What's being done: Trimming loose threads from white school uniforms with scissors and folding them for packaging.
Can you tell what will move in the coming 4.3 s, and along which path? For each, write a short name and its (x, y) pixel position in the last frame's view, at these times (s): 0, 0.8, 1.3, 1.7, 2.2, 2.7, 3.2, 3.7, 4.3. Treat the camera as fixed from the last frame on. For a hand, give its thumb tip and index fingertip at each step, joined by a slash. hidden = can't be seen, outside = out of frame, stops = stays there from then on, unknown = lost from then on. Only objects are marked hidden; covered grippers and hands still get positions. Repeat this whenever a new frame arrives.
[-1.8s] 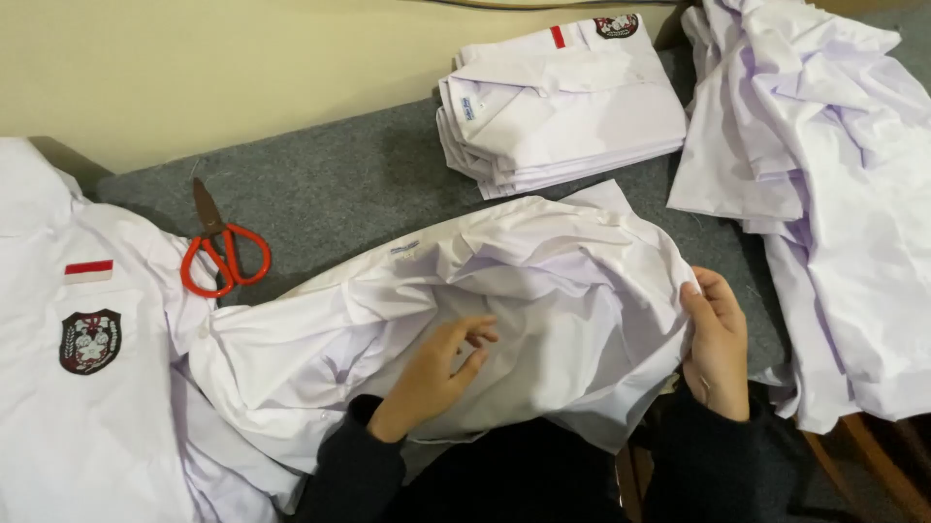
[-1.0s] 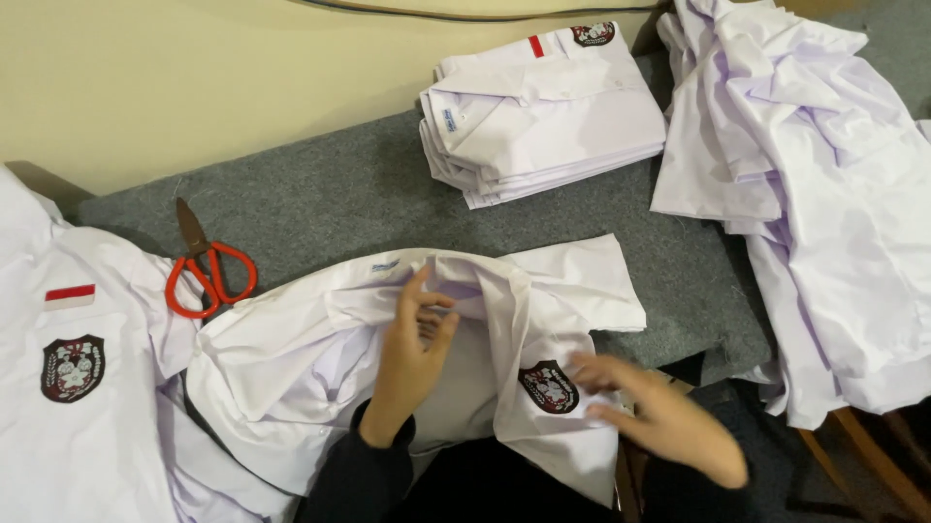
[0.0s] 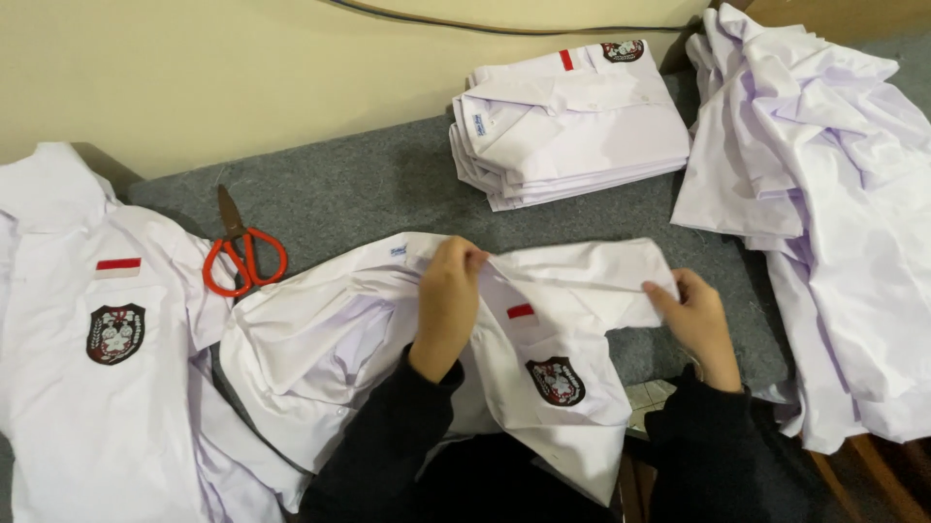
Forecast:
white uniform shirt with crest: (451, 349) (441, 336) (452, 344) (445, 348) (465, 343) (476, 340) (435, 331) (505, 298) (519, 293)
left hand: (485, 253)/(475, 260) (276, 351)/(274, 337) (242, 311)/(285, 300) (260, 346)/(245, 335) (507, 500)/(520, 419) (270, 351)/(260, 353) (174, 365)/(165, 371) (364, 250)/(347, 214) (461, 339)/(429, 321)
right hand: (648, 286)/(658, 285) (639, 272)/(646, 254) (471, 353)/(490, 307) (523, 309)/(517, 298) (531, 278)/(546, 259) (462, 296)/(481, 278) (547, 204)/(544, 205) (602, 187)/(605, 187) (438, 280)/(416, 280)

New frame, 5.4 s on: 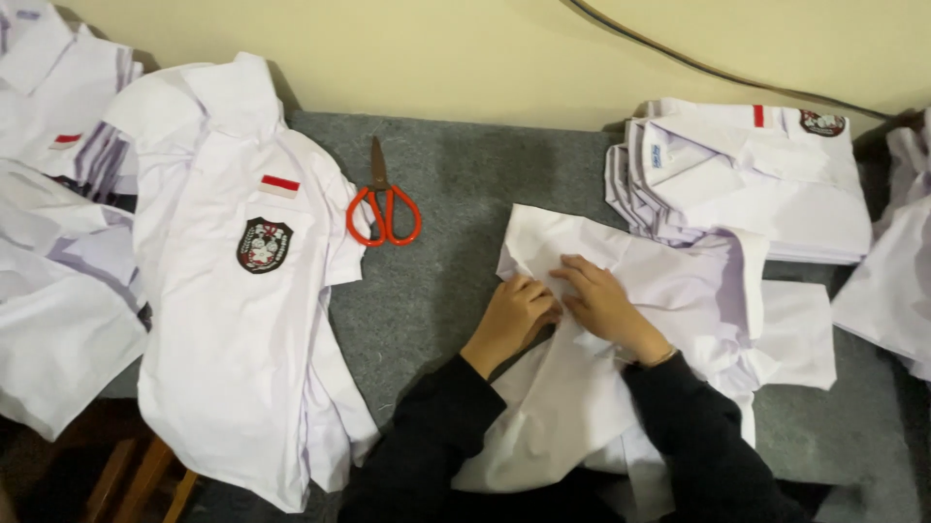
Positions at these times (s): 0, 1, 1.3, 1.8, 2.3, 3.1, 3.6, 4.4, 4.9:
white uniform shirt with crest: (640, 327) (631, 322) (629, 325) (632, 341) (644, 336) (643, 335) (648, 321) (641, 308) (639, 305)
red-handled scissors: (381, 198) (384, 187) (420, 178) (653, 380) (668, 415) (652, 410) (639, 395) (631, 388) (627, 392)
left hand: (557, 314)/(554, 310) (513, 296)/(509, 284) (531, 310)/(526, 297) (542, 313)/(539, 310) (569, 385)/(562, 379) (545, 322)/(549, 318) stops
right hand: (565, 297)/(553, 273) (372, 208)/(392, 214) (428, 215)/(426, 217) (664, 422)/(627, 388) (722, 445)/(627, 438) (695, 411)/(646, 474) (677, 394)/(616, 439) (672, 395)/(610, 429) (645, 397)/(613, 436)

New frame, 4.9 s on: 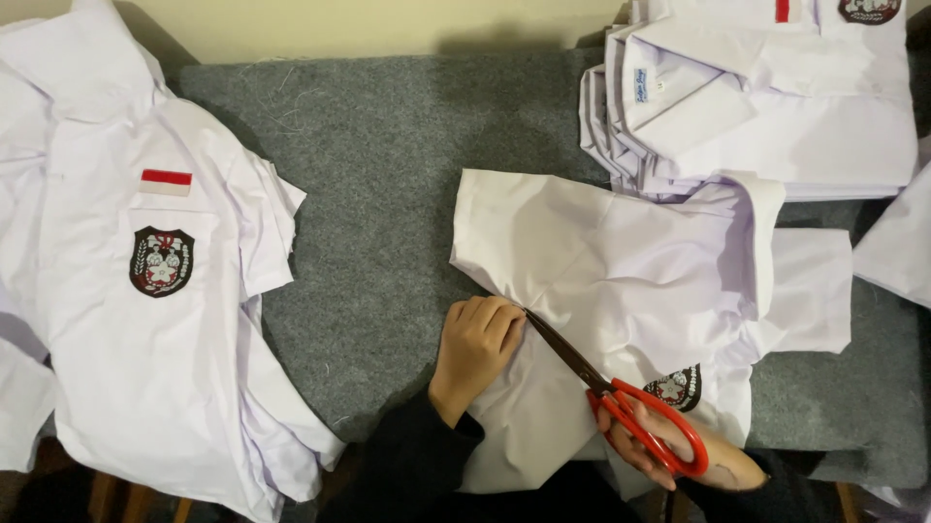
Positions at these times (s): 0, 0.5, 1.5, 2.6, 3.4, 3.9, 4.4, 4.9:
white uniform shirt with crest: (626, 305) (627, 309) (630, 313) (625, 322) (626, 324) (623, 333) stops
red-handled scissors: (615, 397) (618, 393) (616, 398) (617, 436) (617, 432) (646, 514) (590, 441) (325, 269)
left hand: (520, 314)/(518, 319) (518, 316)/(519, 319) (518, 314)/(516, 319) (517, 320)/(516, 323) (513, 319)/(511, 320) (274, 177)/(281, 182) (262, 86)/(254, 76) (163, 247)/(176, 217)
right hand: (636, 399)/(603, 435) (616, 392)/(651, 459) (611, 389)/(628, 441) (626, 394)/(661, 462) (641, 394)/(613, 446) (709, 447)/(620, 480) (607, 399)/(578, 415) (350, 254)/(382, 255)

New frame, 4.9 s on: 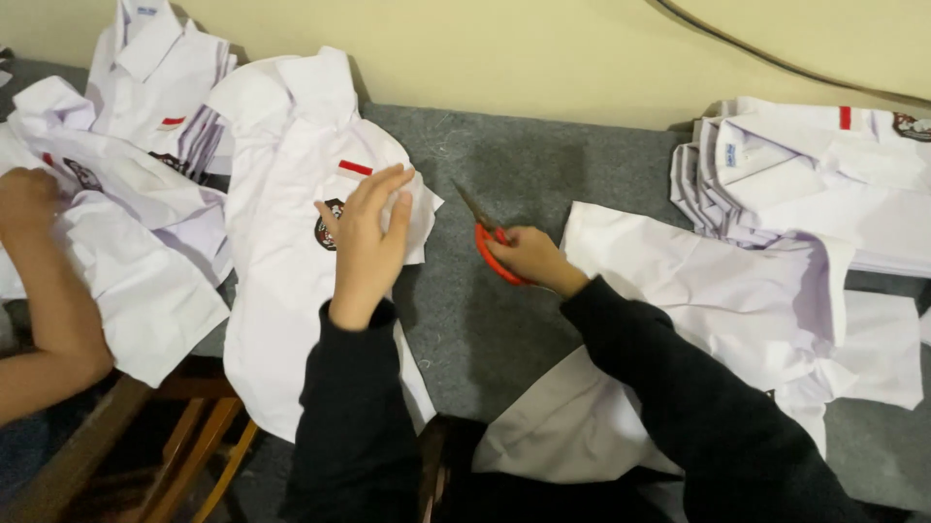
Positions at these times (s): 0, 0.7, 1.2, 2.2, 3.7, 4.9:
white uniform shirt with crest: (691, 341) (691, 341) (691, 341) (632, 304) (642, 334) (646, 347)
red-handled scissors: (490, 235) (453, 207) (437, 171) stops
left hand: (403, 192)/(413, 176) (478, 326)/(487, 299) (550, 278)/(544, 275) (413, 189)/(397, 157) (612, 385)/(608, 382) (587, 181)/(574, 186)
right hand: (480, 247)/(498, 257) (437, 231)/(444, 214) (819, 287)/(861, 265) (819, 265)/(796, 241) outside (815, 262)/(831, 254)

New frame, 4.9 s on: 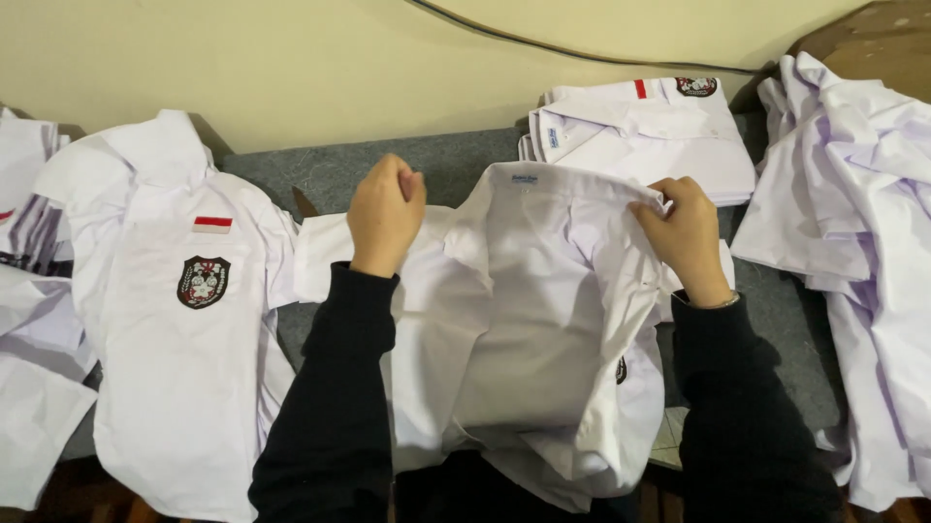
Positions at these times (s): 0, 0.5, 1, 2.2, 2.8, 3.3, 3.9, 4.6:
white uniform shirt with crest: (524, 320) (520, 328) (519, 331) (512, 326) (508, 324) (500, 329) (509, 328) (513, 325)
left hand: (423, 183)/(412, 189) (466, 219)/(461, 209) (434, 216)/(450, 196) (474, 170)/(470, 182) (469, 180)/(468, 194) (470, 220)/(451, 232) (440, 271)/(424, 285) (426, 209)/(430, 201)
right hand: (633, 210)/(644, 200) (616, 225)/(626, 215) (618, 229)/(618, 207) (566, 249)/(587, 255) (545, 217)/(569, 189) (523, 176)/(529, 183) (559, 236)/(571, 219) (612, 225)/(612, 215)

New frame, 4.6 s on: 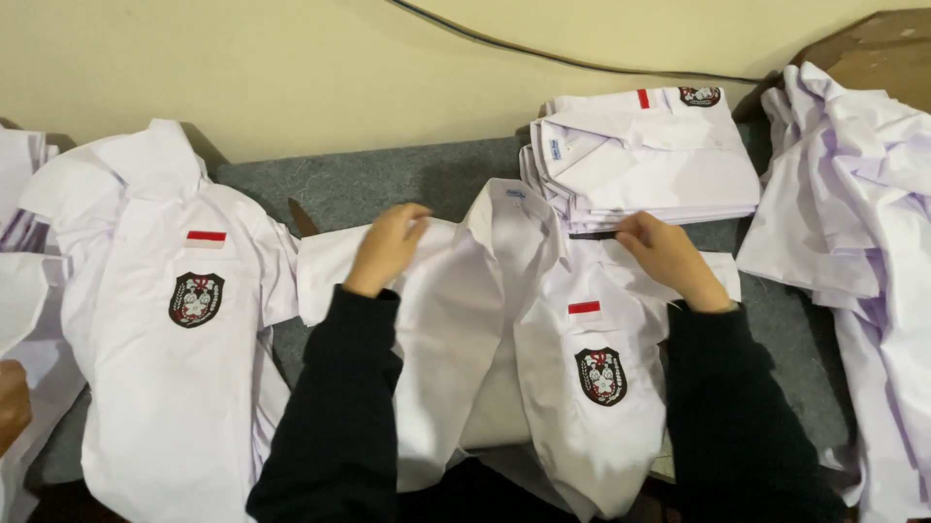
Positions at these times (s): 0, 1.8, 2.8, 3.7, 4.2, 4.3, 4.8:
white uniform shirt with crest: (516, 341) (543, 296) (522, 357) (522, 344) (516, 346) (514, 347) (519, 340)
left hand: (427, 222)/(430, 213) (126, 433)/(124, 442) (513, 456)/(475, 461) (489, 233)/(487, 221) (486, 253)/(482, 231) (484, 254)/(481, 231) (512, 233)/(499, 231)

